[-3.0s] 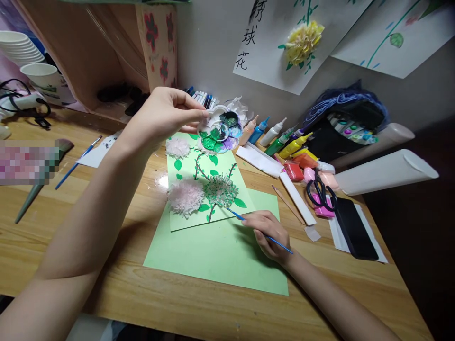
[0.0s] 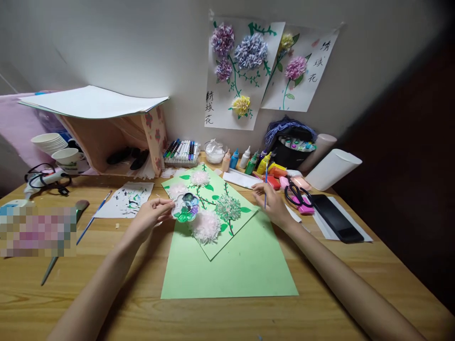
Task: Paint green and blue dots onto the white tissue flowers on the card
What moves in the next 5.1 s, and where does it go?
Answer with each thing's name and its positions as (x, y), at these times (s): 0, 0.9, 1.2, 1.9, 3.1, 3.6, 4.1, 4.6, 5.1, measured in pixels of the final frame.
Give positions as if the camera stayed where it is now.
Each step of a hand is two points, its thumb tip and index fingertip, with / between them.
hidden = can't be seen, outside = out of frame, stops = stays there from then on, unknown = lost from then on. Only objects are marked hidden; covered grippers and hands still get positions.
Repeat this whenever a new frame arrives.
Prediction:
flower-shaped paint palette: (186, 207) (231, 191) (231, 191) (232, 192) (210, 177) stops
thin blue paintbrush: (266, 186) (269, 207) (270, 207) (274, 206) (273, 215) (274, 219) (272, 226) (263, 224) (263, 218)
left hand: (180, 204)/(174, 205) (223, 187)/(216, 185) (222, 188)/(216, 185) (223, 188)/(217, 186) (201, 177)/(197, 174) (201, 177)/(197, 173) (202, 177)/(199, 174) (202, 177)/(197, 172) (200, 175)/(196, 171)
right hand: (254, 194)/(254, 192) (270, 202)/(258, 212) (273, 200)/(259, 211) (278, 198)/(262, 209) (275, 210)/(267, 217) (274, 215)/(266, 222) (272, 223)/(264, 229) (259, 224)/(250, 225) (259, 215)/(249, 219)

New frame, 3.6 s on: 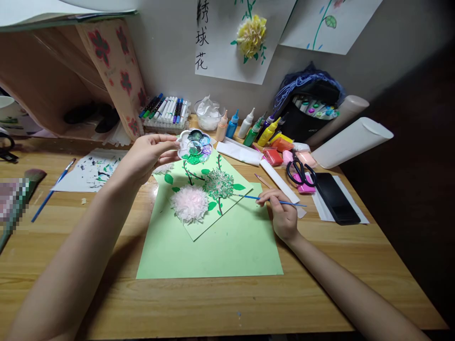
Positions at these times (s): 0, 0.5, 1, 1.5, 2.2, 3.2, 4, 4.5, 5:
flower-shaped paint palette: (194, 147) (195, 147) (195, 146) (193, 145) (197, 157) (207, 162) (199, 156) stops
thin blue paintbrush: (269, 201) (266, 208) (255, 208) (257, 201) (261, 185) (246, 170) (246, 189) (250, 185) (244, 187)
left hand: (182, 146)/(178, 141) (183, 146)/(180, 142) (182, 147)/(177, 139) (179, 144)/(175, 138) (187, 153)/(183, 148) (199, 160)/(195, 154) (190, 153)/(187, 148) stops
right hand: (270, 196)/(259, 203) (267, 205)/(256, 211) (251, 207)/(239, 208) (252, 197)/(240, 202) (262, 185)/(242, 187) (250, 164)/(234, 174) (241, 187)/(232, 196) stops

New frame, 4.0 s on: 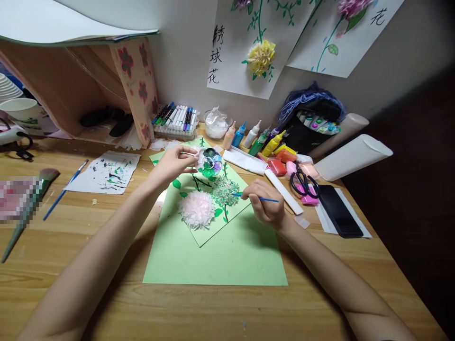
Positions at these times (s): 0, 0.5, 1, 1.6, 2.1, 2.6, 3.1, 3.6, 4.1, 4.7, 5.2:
flower-shaped paint palette: (209, 163) (209, 162) (209, 162) (209, 161) (209, 161) (211, 164) (218, 170) (218, 170) (214, 168) stops
thin blue paintbrush: (256, 197) (259, 194) (254, 196) (261, 195) (258, 199) (279, 198) (261, 190) (261, 184) (279, 185) (262, 205) (262, 202)
left hand: (201, 160)/(198, 155) (201, 161)/(197, 154) (201, 159)/(197, 154) (201, 159)/(197, 154) (201, 160)/(197, 153) (203, 162)/(199, 156) (212, 166)/(207, 161) (212, 167)/(208, 162) (209, 164)/(203, 159) stops
right hand: (251, 195)/(241, 203) (254, 190)/(243, 200) (252, 192)/(242, 203) (256, 191)/(245, 200) (252, 197)/(243, 205) (275, 196)/(254, 198) (262, 189)/(245, 191) (268, 178)/(250, 185) (283, 175)/(265, 189) (257, 199)/(246, 208) (259, 197)/(249, 206)

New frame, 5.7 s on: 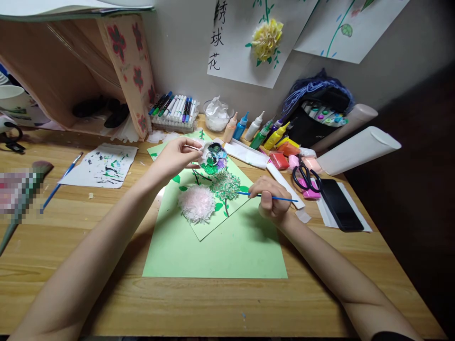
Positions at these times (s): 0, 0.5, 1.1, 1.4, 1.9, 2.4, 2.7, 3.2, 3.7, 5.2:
flower-shaped paint palette: (213, 158) (213, 158) (213, 159) (213, 159) (214, 158) (213, 158) (212, 158) (218, 165) (219, 167) (198, 148)
thin blue paintbrush: (267, 197) (266, 196) (270, 189) (269, 187) (262, 193) (258, 200) (256, 200) (273, 186) (267, 184) (250, 206)
left hand: (206, 155)/(201, 149) (206, 156)/(201, 149) (207, 155)/(201, 149) (207, 155)/(201, 149) (206, 155)/(201, 149) (206, 154)/(200, 148) (206, 154)/(200, 148) (214, 159)/(206, 155) (213, 161)/(208, 157) (191, 144)/(187, 139)
right hand: (262, 190)/(251, 200) (260, 190)/(249, 200) (274, 182)/(259, 197) (272, 179)/(258, 196) (260, 188)/(248, 201) (255, 197)/(244, 206) (254, 197)/(244, 206) (280, 182)/(257, 187) (272, 180)/(252, 186) (244, 206)/(232, 207)

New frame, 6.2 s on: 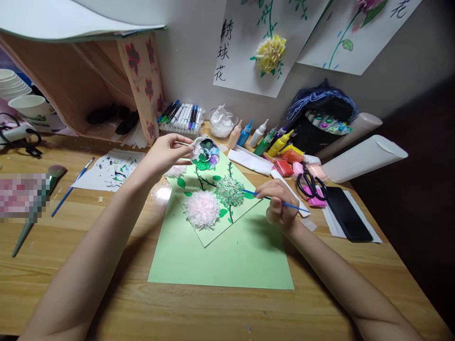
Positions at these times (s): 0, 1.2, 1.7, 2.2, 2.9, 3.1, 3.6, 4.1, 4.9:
flower-shaped paint palette: (205, 153) (140, 201) (138, 199) (124, 194) (107, 188) (106, 187) (103, 187) (93, 183) (90, 183)
thin blue paintbrush: (274, 200) (274, 179) (244, 184) (119, 204) (117, 200) (120, 191) (121, 190) (116, 196) (116, 196)
green card with tissue flowers: (210, 188) (210, 188) (210, 188) (210, 188) (210, 188) (210, 188) (210, 188) (210, 188) (199, 192)
left hand: (198, 150)/(193, 146) (132, 199)/(126, 198) (125, 200)/(122, 193) unknown
right hand: (274, 198)/(255, 201) (281, 179)/(274, 183) (251, 185)/(239, 186) (127, 211)/(122, 204) (123, 201)/(121, 197) (127, 195)/(125, 188) (128, 212)/(122, 205) (230, 167)/(223, 169) (230, 178)/(231, 175)

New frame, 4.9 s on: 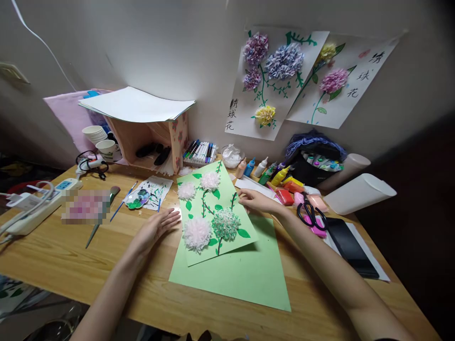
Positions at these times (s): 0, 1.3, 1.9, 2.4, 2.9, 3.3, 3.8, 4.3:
green card with tissue flowers: (212, 212) (270, 168) (266, 191) (257, 199) (232, 243) (224, 220) (216, 213) (216, 213)
left hand: (170, 211)/(175, 209) (205, 156)/(209, 163) (202, 191)/(210, 186) (189, 202)/(198, 202) unknown
right hand: (236, 203)/(238, 200) (280, 216)/(287, 218) (272, 242)/(273, 245) (254, 279)/(246, 270) (210, 264)/(214, 272) (205, 233)/(207, 240) (159, 222)/(156, 226) (160, 224)/(163, 227)

